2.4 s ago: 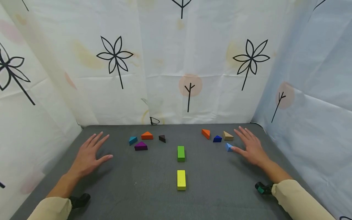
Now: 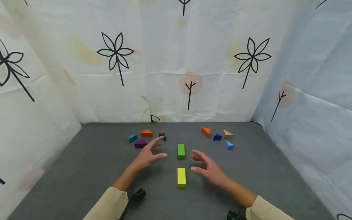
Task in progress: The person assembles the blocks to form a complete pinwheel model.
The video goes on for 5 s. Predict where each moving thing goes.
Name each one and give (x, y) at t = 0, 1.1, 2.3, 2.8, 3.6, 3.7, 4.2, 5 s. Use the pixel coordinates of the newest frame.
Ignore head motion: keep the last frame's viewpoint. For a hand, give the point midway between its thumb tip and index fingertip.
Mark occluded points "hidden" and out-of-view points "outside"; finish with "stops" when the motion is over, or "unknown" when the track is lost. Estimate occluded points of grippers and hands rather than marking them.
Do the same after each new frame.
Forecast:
yellow rectangular block: (181, 177) (181, 177) (182, 177) (186, 169) (186, 161) (185, 161) (184, 164) (181, 165)
left hand: (164, 146) (179, 149) stops
right hand: (191, 160) (182, 176) (182, 177) (186, 169) (187, 161) (186, 161) (185, 164) (182, 165)

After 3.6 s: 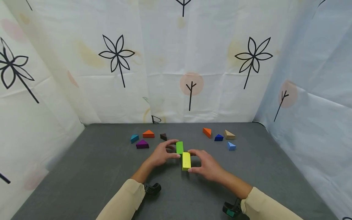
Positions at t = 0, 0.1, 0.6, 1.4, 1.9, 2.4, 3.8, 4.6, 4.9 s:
left hand: (178, 149) (178, 149) (179, 149) (179, 151) (179, 150) (179, 150) (180, 153) (182, 159) (182, 159)
right hand: (187, 161) (187, 161) (186, 165) (183, 166) stops

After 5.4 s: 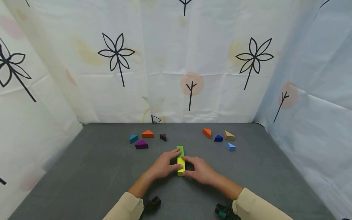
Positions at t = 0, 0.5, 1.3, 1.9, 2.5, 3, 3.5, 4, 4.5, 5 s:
light blue triangular block: (231, 147) (231, 147) (231, 147) (231, 147) (231, 145) (226, 138) (220, 131) (211, 130) (201, 128) (191, 133)
right hand: (181, 166) (190, 158) (213, 138) (223, 142) (228, 147) (224, 140) (218, 133) (209, 130) (199, 128) (188, 134)

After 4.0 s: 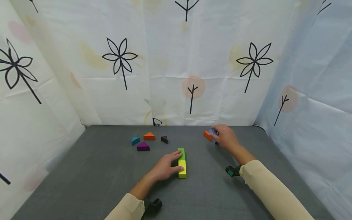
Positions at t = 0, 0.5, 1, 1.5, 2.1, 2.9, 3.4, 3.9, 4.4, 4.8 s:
light blue triangular block: (212, 132) (202, 130) (192, 135) (185, 141) (183, 146) (181, 146) stops
right hand: (210, 133) (200, 131) (189, 136) (181, 142) (181, 143) (181, 148) (181, 149) (181, 149) (186, 146) (194, 138)

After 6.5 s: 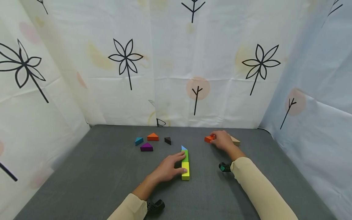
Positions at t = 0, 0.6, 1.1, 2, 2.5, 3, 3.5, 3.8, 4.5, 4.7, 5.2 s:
orange triangular block: (210, 139) (209, 137) (203, 134) (191, 139) (189, 142) (189, 145) stops
right hand: (210, 139) (210, 138) (203, 136) (191, 141) (189, 143) (189, 147) (189, 146) (191, 145) (189, 146) stops

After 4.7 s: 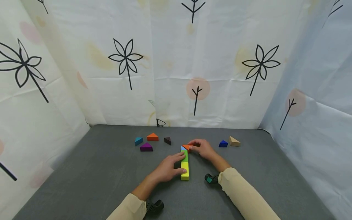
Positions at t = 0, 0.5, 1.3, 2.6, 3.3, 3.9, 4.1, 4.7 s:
dark blue triangular block: (223, 144) (223, 144) (223, 144) (222, 143) (213, 142) (203, 140) (199, 140) (193, 140)
right hand: (188, 147) (187, 147) (199, 139) (219, 145) (211, 140) (201, 138) (197, 138) (190, 139)

